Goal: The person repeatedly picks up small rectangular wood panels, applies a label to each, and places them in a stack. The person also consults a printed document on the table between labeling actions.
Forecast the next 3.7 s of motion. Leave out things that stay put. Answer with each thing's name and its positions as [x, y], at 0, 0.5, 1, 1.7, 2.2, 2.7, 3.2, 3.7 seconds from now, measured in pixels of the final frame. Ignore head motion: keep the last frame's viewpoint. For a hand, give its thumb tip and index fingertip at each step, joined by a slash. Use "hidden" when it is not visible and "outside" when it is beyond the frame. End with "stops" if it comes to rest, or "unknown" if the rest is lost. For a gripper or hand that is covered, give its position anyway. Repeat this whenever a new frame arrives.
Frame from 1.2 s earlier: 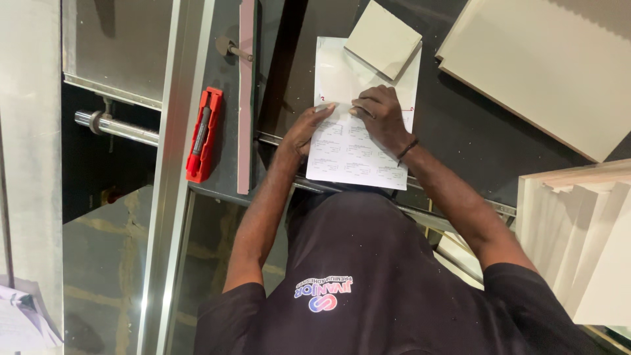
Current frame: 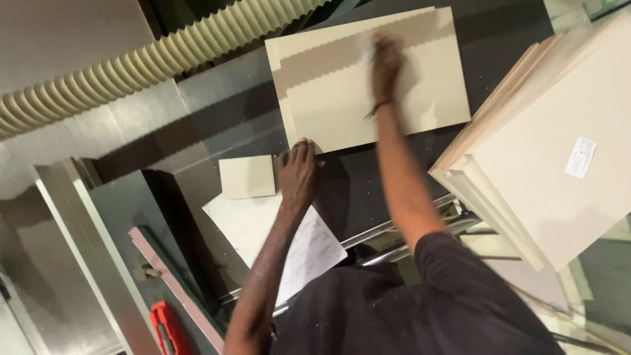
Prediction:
beige rectangular wood panel: [375, 82] [375, 82] [375, 82] [377, 90] [364, 106] [339, 162] [548, 185] [559, 170]
small white sticker label: [368, 47] [353, 85] [356, 86] [348, 96] [341, 118] [328, 187] [533, 197] [592, 174]
left hand: [324, 162]/[311, 140] [324, 163]/[315, 140] [321, 164]/[315, 142] [319, 72]/[310, 35] [312, 102]/[283, 70] [263, 199]/[261, 197] [429, 172]/[427, 159] [420, 143]/[420, 132]
right hand: [383, 22]/[375, 20] [364, 74]/[367, 71] [348, 94]/[364, 69] [321, 172]/[322, 163] [344, 157]/[350, 151] [372, 218]/[381, 201] [563, 255]/[567, 235] [591, 260]/[571, 249]

